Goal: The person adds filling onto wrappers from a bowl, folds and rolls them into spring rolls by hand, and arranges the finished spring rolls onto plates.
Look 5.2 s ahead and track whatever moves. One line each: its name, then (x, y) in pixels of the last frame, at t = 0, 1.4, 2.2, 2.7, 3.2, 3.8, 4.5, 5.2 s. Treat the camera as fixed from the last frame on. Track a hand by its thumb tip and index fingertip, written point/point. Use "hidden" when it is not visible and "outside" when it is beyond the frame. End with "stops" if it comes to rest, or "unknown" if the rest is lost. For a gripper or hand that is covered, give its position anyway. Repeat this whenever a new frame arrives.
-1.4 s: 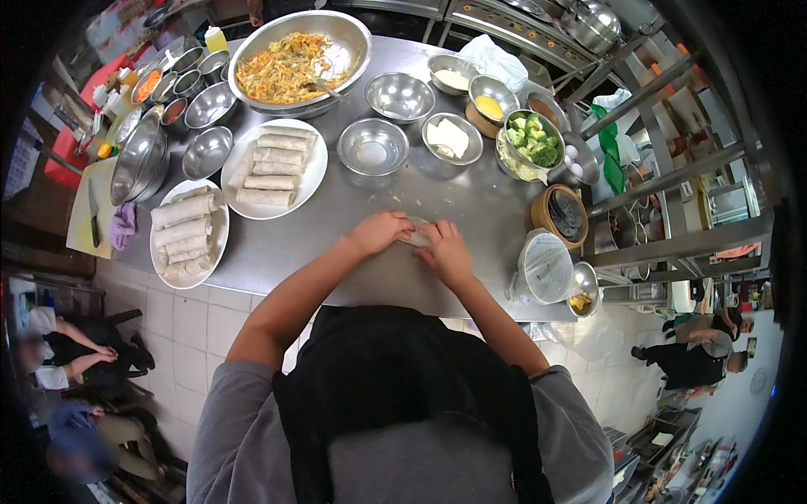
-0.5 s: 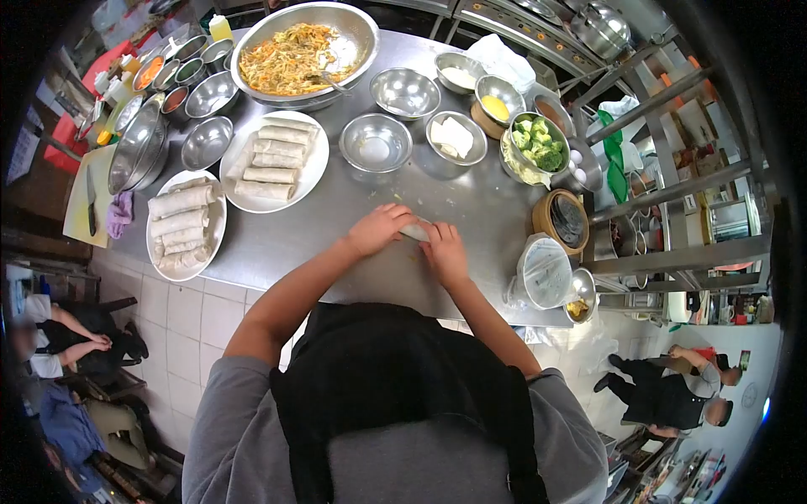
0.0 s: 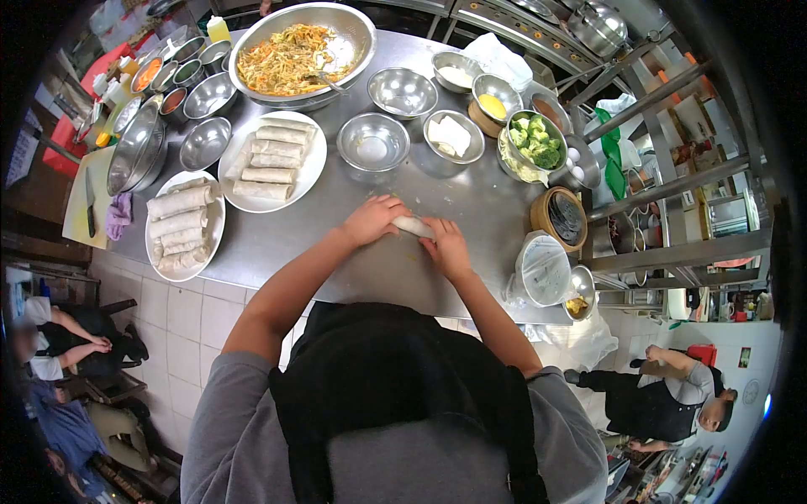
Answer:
spring roll: (412, 227) (411, 221) (411, 207) (270, 163) (263, 166) (272, 164) stops
left hand: (396, 233)/(409, 215) (401, 215)/(412, 205) (313, 260)/(317, 243) (284, 252)/(289, 234) (267, 235)/(269, 218) (245, 169)/(247, 154) (241, 164)/(244, 151) (289, 207)/(297, 190)
right hand: (423, 241)/(425, 220) (428, 232)/(423, 216) (409, 220)/(410, 195) (274, 174)/(274, 156) (264, 172)/(260, 157) (299, 168)/(299, 157) (288, 175)/(292, 158) (406, 245)/(406, 235)

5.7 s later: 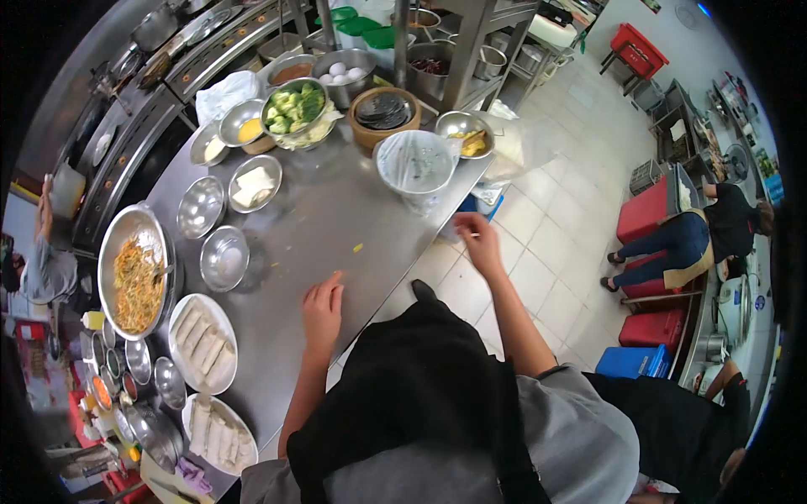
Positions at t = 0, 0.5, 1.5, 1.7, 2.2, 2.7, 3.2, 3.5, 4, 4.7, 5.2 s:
round spring roll wrapper: hidden hidden hidden hidden hidden hidden (516, 125) (380, 243) (320, 333) (282, 329) (308, 240)
crumpled spring roll wrapper: hidden hidden hidden hidden hidden hidden (507, 126) (341, 233) (266, 317) (283, 361) (260, 372)
left hand: (342, 290)/(338, 277) (393, 253)/(391, 237) (422, 247)/(419, 230) (425, 246)/(423, 229) (430, 245)/(429, 229) (441, 233)/(444, 217) (452, 200)/(449, 184) (332, 284)/(362, 228) (273, 360)/(280, 325) (280, 385)/(280, 386) (270, 356)/(243, 362)
right hand: (463, 226)/(458, 216) (529, 135)/(527, 138) (515, 137)/(512, 141) (515, 139)/(515, 144) (517, 129)/(512, 126) (538, 127)/(533, 125) (528, 134)/(517, 132) (407, 294)/(379, 276) (301, 298)/(288, 280) (271, 301)/(262, 302) (285, 226)/(284, 234)

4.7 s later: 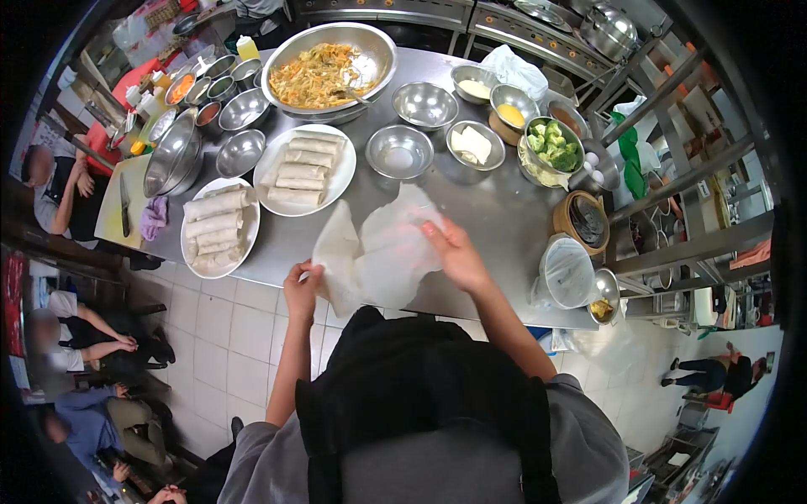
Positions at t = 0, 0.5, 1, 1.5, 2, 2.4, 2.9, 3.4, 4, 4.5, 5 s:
round spring roll wrapper: (398, 248) (493, 236) (421, 235) (432, 197) (427, 247) (427, 250) (430, 235) (429, 237) (428, 234) (425, 243) (425, 243)
crumpled spring roll wrapper: (337, 256) (318, 241) stops
metal spoon: (354, 96) (354, 96) (354, 96) (354, 96) (354, 96) (354, 96) (354, 96) (354, 96) (354, 96) (346, 91) (333, 55)
left hand: (319, 267)/(316, 267) (350, 245)/(329, 222) (374, 240)/(388, 239) (405, 198)/(393, 176) (409, 294)/(407, 270) (410, 287)/(411, 277) (417, 244)/(411, 225) (405, 251)/(400, 227) (437, 263)/(440, 235) (396, 256)/(403, 242) (363, 252)/(372, 241)
right hand: (423, 226)/(412, 216) (504, 209)/(489, 208) (473, 236)/(473, 226) (485, 190)/(480, 171) (482, 256)/(482, 246) (476, 269)/(479, 255) (470, 254)/(472, 244) (468, 255)/(473, 245) (452, 256)/(449, 248) (354, 97)/(358, 89) (342, 60)/(340, 60)

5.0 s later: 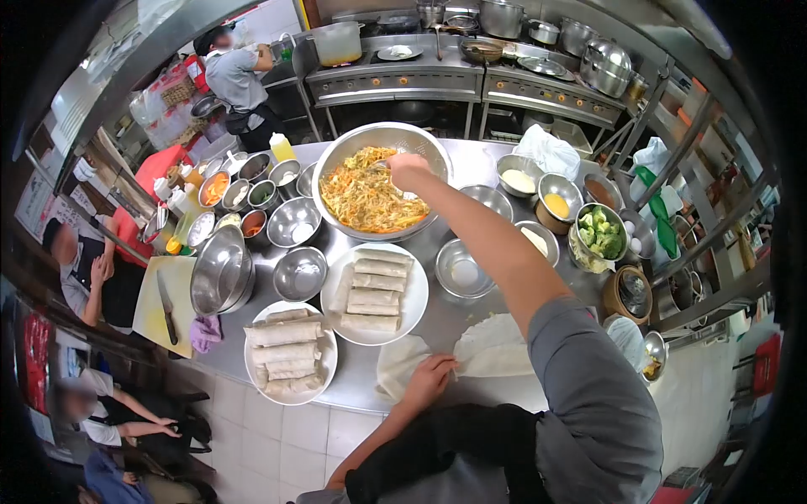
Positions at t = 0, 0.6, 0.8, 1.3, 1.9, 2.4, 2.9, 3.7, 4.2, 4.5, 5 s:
metal spoon: (383, 164) (383, 176) (405, 171) (409, 164) (414, 159) (409, 195) (414, 194) (412, 184) (532, 304) (531, 345) (537, 346)
left hand: (447, 374)/(456, 364) (451, 368)/(463, 359) (450, 370)/(461, 360) (450, 372)/(460, 362) (445, 374)/(455, 366) (446, 374)/(456, 367) (448, 379)/(458, 370) (455, 380)/(462, 370) (469, 376)/(465, 366) (469, 374)/(464, 368) (507, 368)/(512, 354)
right hand: (399, 173)/(394, 172) (405, 181)/(395, 177) (416, 184)/(408, 181) (423, 180)/(420, 179) (430, 169)/(430, 168) (411, 202)/(414, 195) (422, 191)/(421, 192) (422, 187)/(422, 190) (552, 310)/(543, 306) (549, 348)/(544, 345) (553, 350)/(550, 345)

